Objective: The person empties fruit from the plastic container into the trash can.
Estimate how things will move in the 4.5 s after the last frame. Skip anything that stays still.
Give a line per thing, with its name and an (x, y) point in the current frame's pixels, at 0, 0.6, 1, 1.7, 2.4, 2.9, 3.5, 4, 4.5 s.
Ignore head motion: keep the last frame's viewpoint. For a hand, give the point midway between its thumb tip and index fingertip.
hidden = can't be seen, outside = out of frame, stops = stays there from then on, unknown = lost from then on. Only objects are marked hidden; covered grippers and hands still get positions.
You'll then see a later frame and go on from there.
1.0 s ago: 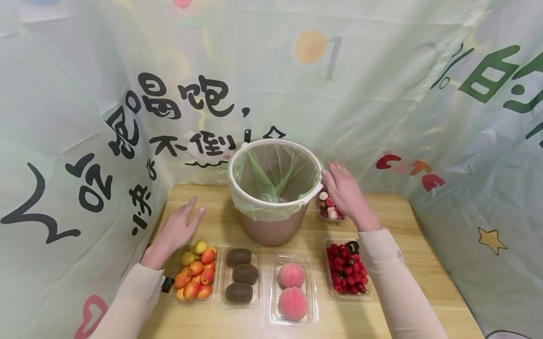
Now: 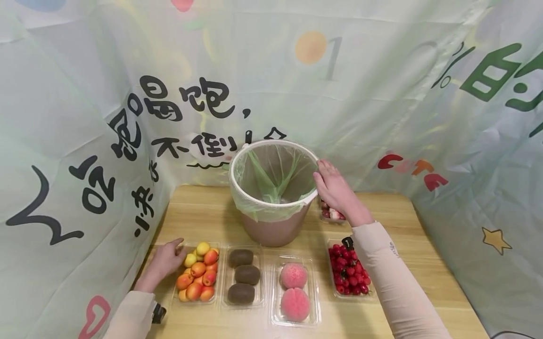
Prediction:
clear plastic apricot container: (197, 274) (197, 274) (197, 271) (197, 233) (193, 192) (213, 166) (242, 153) (255, 150) (258, 152)
bunch of yellow-orange apricots: (198, 273) (198, 273) (198, 269) (197, 230) (193, 187) (213, 163) (238, 149) (254, 153) (258, 155)
left hand: (186, 246) (190, 253) (187, 250) (181, 212) (175, 174) (195, 150) (218, 135) (236, 135) (239, 129)

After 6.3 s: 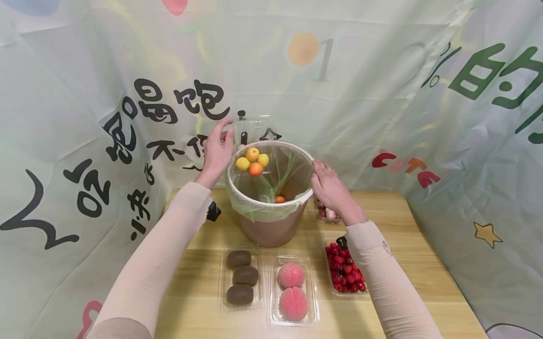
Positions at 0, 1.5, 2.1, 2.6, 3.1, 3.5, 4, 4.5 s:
clear plastic apricot container: (252, 145) (252, 141) (250, 141) (245, 137) (231, 136) (221, 138) (205, 142) (198, 149)
bunch of yellow-orange apricots: (253, 162) (278, 200) stops
left hand: (236, 124) (235, 122) (232, 120) (227, 116) (215, 114) (206, 118) (186, 123) (174, 133)

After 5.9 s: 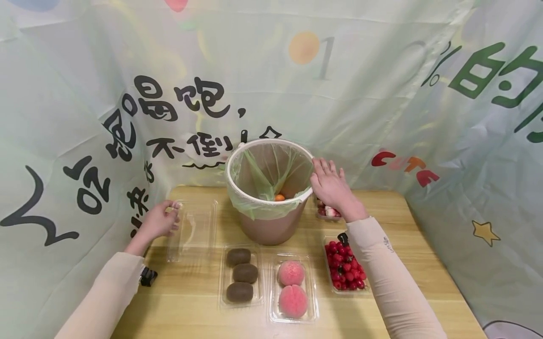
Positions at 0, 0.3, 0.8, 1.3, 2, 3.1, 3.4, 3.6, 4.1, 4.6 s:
clear plastic apricot container: (193, 232) (191, 239) (188, 256) (188, 261) (191, 267) (190, 272) stops
left hand: (181, 208) (179, 217) (177, 230) (178, 240) (180, 243) (191, 235) (209, 242) (216, 248) (224, 255) (226, 256)

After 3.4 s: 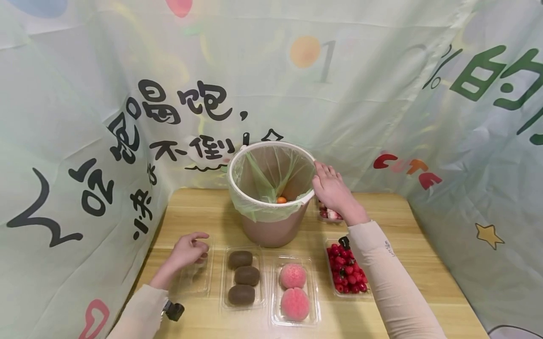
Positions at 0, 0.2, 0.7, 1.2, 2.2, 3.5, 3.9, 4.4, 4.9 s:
clear plastic kiwi container: (243, 279) (243, 279) (243, 279) (243, 279) (245, 279) (234, 259) (229, 254) (222, 247) (220, 229)
bunch of three brown kiwis: (244, 277) (244, 277) (244, 277) (244, 277) (245, 277) (236, 258) (231, 251) (225, 244) (223, 226)
left hand: (211, 244) (218, 249) (226, 257) (228, 258) (232, 270) (222, 247) (217, 240) (211, 233) (208, 214)

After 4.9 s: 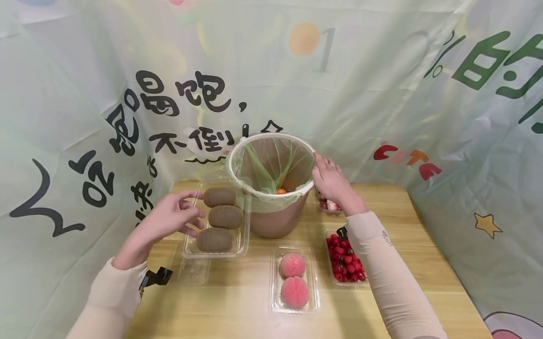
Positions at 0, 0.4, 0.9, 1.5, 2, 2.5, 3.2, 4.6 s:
clear plastic kiwi container: (220, 220) (220, 198) (230, 173) (251, 156) (255, 147) (256, 146) (257, 142) (254, 139)
bunch of three brown kiwis: (223, 218) (223, 195) (231, 171) (248, 152) (254, 148) (256, 147) (255, 144) (256, 149)
left hand: (207, 206) (208, 185) (214, 163) (230, 145) (238, 140) (239, 136) (239, 132) (236, 130)

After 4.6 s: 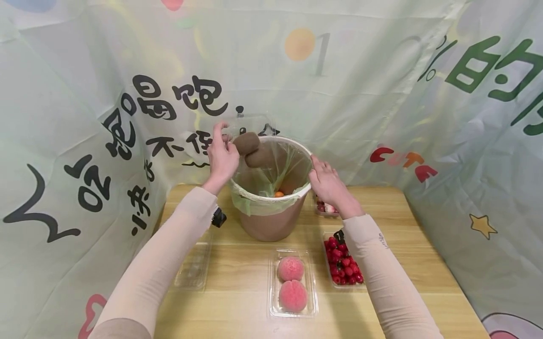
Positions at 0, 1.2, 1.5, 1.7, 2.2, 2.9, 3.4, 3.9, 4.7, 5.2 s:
clear plastic kiwi container: (250, 142) (247, 140) (247, 140) (247, 139) (243, 135) (237, 145) (237, 157) (235, 174) (230, 209) (230, 227)
left hand: (233, 133) (231, 129) (231, 130) (231, 130) (228, 129) (219, 137) (219, 148) (216, 162) (215, 199) (216, 214)

